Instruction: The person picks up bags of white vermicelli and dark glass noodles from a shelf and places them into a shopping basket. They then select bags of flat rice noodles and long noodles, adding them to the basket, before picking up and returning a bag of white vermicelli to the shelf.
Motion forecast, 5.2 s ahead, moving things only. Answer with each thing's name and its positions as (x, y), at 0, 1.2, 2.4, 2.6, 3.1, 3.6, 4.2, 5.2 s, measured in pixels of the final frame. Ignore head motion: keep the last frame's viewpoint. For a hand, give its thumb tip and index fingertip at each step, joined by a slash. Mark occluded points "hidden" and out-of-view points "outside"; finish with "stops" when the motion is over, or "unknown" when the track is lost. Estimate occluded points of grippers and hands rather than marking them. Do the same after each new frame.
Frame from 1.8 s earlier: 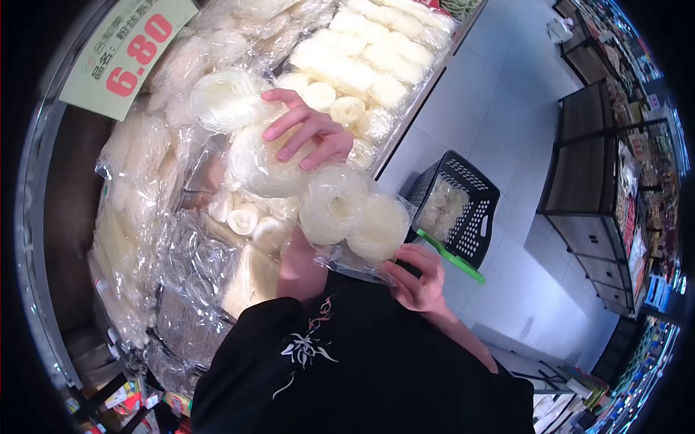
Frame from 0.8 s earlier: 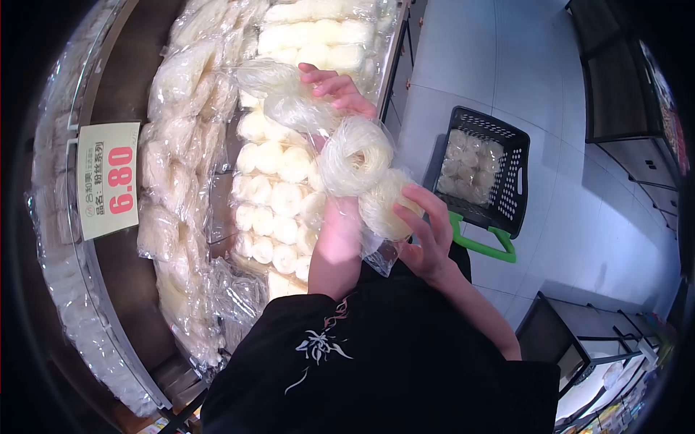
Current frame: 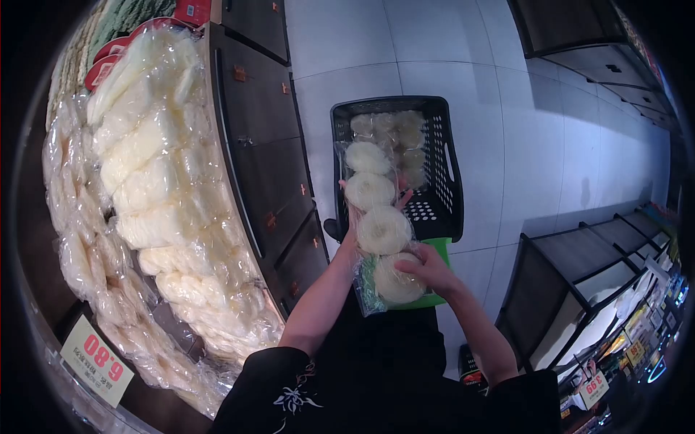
pack of white vermicelli nests: (378, 217) (390, 150) stops
pack of white vermicelli nests: (204, 291) (204, 291) (204, 291) (204, 291) (209, 281) (212, 297) (189, 353) (234, 424)
black shopping basket with green handle: (407, 171) (407, 171) (387, 179) (370, 204) (373, 202) (382, 186) (399, 167) (399, 167)
left hand: (353, 175)/(386, 170) (383, 145)/(374, 132) (258, 315)/(253, 302) (211, 338)/(198, 333) (194, 314)/(201, 321) (201, 335)/(196, 326) (216, 409)/(188, 387) (237, 411)/(205, 410)
right hand: (395, 266)/(390, 252) (401, 193)/(405, 182) (398, 249)/(400, 238) (369, 275)/(371, 264) (356, 288)/(357, 280) (357, 296)/(358, 284) (222, 400)/(194, 393) outside

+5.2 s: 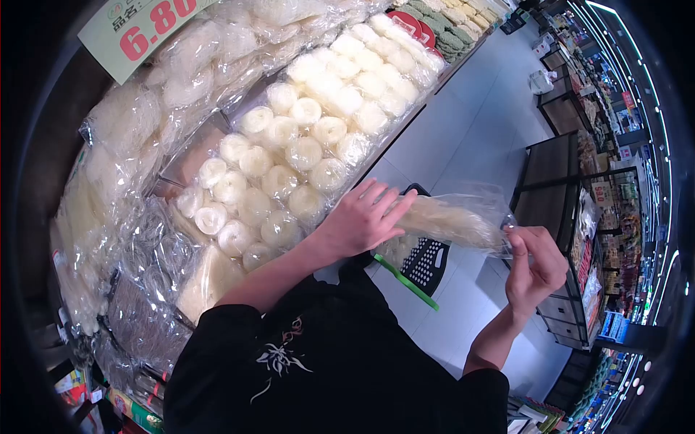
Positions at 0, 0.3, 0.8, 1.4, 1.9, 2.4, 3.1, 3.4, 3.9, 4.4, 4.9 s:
pack of white vermicelli nests: (440, 222) (447, 242) (461, 239) (435, 249) (420, 258) (385, 237) (368, 228) (370, 243) stops
black shopping basket with green handle: (418, 255) (418, 255) (418, 255) (418, 255) (418, 255) (418, 255) (418, 255) (418, 255) (467, 220) (384, 260) (383, 281)
left hand: (400, 230)/(411, 194) (386, 231)/(400, 213) (414, 268)/(421, 281) (455, 226)/(453, 221) (440, 233)/(437, 237) (409, 221)/(403, 216) (381, 236)/(389, 224) (398, 245)/(398, 242) (392, 260)/(397, 252) (286, 292)/(290, 285) (202, 290)/(180, 277)
right hand: (514, 231)/(515, 230) (517, 242)/(514, 244) (521, 248)/(515, 249) (453, 312)/(454, 306) (459, 284)/(453, 283) (403, 258)/(401, 258) (370, 252)/(375, 248) (384, 262)/(383, 259) (406, 269)/(406, 282) (389, 283)/(398, 286) (370, 316)/(379, 326)

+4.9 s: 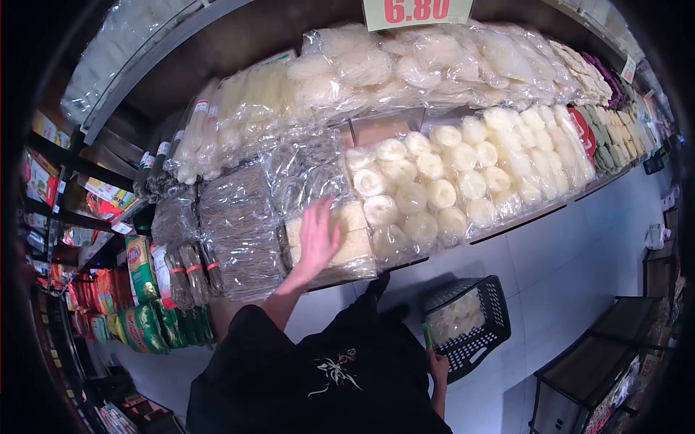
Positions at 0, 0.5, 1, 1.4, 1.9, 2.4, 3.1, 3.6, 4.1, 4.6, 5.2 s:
pack of dark glass noodle nests: (307, 174) (309, 169) (313, 195) (435, 305) (439, 365) (464, 345) (459, 319) stops
black shopping basket with green handle: (467, 324) (465, 330) (463, 329) (462, 332) (457, 332) stops
left hand: (336, 224)/(330, 199) (300, 176)/(273, 178) (316, 205)/(292, 190) (405, 319)/(408, 292) (434, 368)/(454, 349) (450, 346)/(461, 327) (423, 381)/(427, 379) (424, 380)/(430, 378) (427, 378)/(436, 375) (352, 242)/(356, 234) (330, 263)/(339, 239)
right hand: (430, 349)/(429, 363) (431, 351)/(430, 354) (430, 352)/(428, 359) (422, 355)/(422, 361) (447, 394)/(444, 376) (465, 357)/(462, 353) (461, 332)/(465, 332) (447, 328)/(453, 325) (427, 365)/(426, 362) (419, 366)/(420, 364) (422, 363)/(423, 365)

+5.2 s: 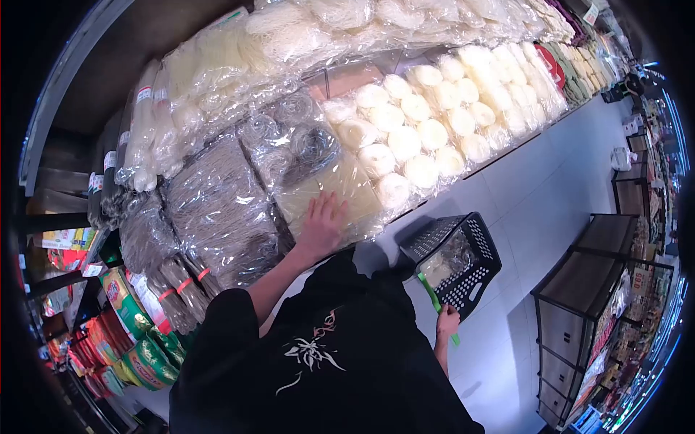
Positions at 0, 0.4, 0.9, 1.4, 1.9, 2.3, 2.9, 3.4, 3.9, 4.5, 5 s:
pack of flat pale rice noodles: (326, 199) (351, 200) (477, 275) (447, 283) (429, 271) (438, 269) stops
pack of long dark noodles: (211, 187) (211, 187) (211, 187) (211, 187) (211, 187) (211, 187) (211, 187) (211, 187) (211, 187) (193, 178) (376, 213)
left hand: (340, 230)/(345, 201) (343, 210)/(351, 191) (469, 294)/(488, 289) (453, 321)/(460, 310) (448, 318)/(449, 312) (448, 316)/(449, 312) (451, 315)/(455, 310) (295, 194)/(283, 177) (244, 214)/(225, 181) (149, 180)/(150, 180) (317, 226)/(323, 215)
right hand: (446, 306)/(446, 307) (437, 289)/(434, 278) (487, 287)/(481, 280) (454, 287)/(449, 284) (429, 282)/(424, 283) (430, 279)/(436, 268) (441, 316)/(442, 312) (441, 304)/(441, 300) (441, 302)/(440, 298) (442, 302)/(439, 299) (434, 273)/(483, 237)

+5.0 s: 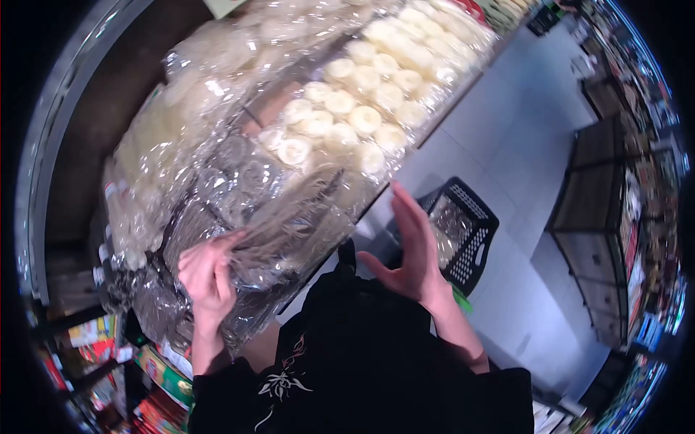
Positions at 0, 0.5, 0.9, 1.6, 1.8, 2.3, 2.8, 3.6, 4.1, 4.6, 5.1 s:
pack of long dark noodles: (295, 217) (443, 252) (486, 248) (456, 221) (450, 220) stops
pack of long dark noodles: (227, 295) (227, 295) (227, 295) (227, 295) (227, 295) (227, 295) (227, 295) (227, 295) (227, 295) (226, 299) (287, 305)
black shopping basket with green handle: (458, 235) (458, 235) (458, 235) (464, 226) (466, 225) (465, 224) (470, 221) (447, 236) (439, 238) (435, 239) (408, 248)
left hand: (224, 247)/(233, 237) (469, 268)/(477, 259) (494, 261)/(498, 255) (457, 293)/(455, 286) (459, 291)/(458, 284) (458, 291)/(457, 284) (461, 288)/(459, 284) (279, 256)/(279, 248) (232, 289)/(209, 271) (219, 309)/(205, 289) (282, 325)/(274, 309)
right hand: (369, 252)/(391, 199) (460, 290)/(467, 263) (491, 264)/(491, 261) (466, 223)/(466, 226) (464, 225)/(471, 229) (453, 223)/(469, 218) (451, 252)/(452, 248) (440, 271)/(440, 270) (442, 271)/(440, 272) (443, 271)/(440, 272) (403, 257)/(383, 263)

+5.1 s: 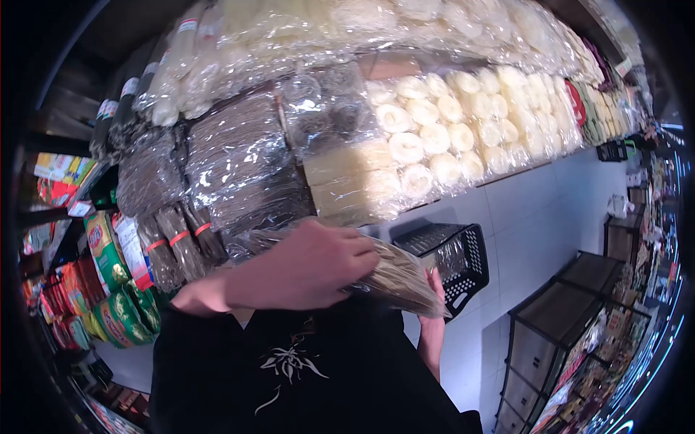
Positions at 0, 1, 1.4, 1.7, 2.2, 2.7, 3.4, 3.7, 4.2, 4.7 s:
pack of long dark noodles: (364, 266) (470, 314) (452, 275) (422, 262) (422, 262) (425, 261) (474, 296) (508, 296) (419, 262) (272, 205)
black shopping basket with green handle: (447, 266) (479, 276) (468, 274) (460, 271) (457, 271) (457, 272) (468, 271) (459, 271) stops
left hand: (354, 286)/(363, 266) (444, 309)/(453, 304) (440, 319)/(433, 316) (435, 320)/(433, 316) (432, 317)/(433, 315) (432, 317)/(432, 315) (447, 311)/(451, 307) (451, 280)/(460, 267) (381, 208)/(378, 191) (241, 199)/(221, 172)
right hand: (438, 270)/(418, 266) (479, 326)/(481, 320) (456, 281)/(460, 276) (427, 278)/(428, 276) (423, 283)/(428, 285) (428, 271)/(426, 274) (480, 305)/(476, 310) (510, 317)/(502, 324) (451, 286)/(453, 283) (322, 193)/(318, 184)

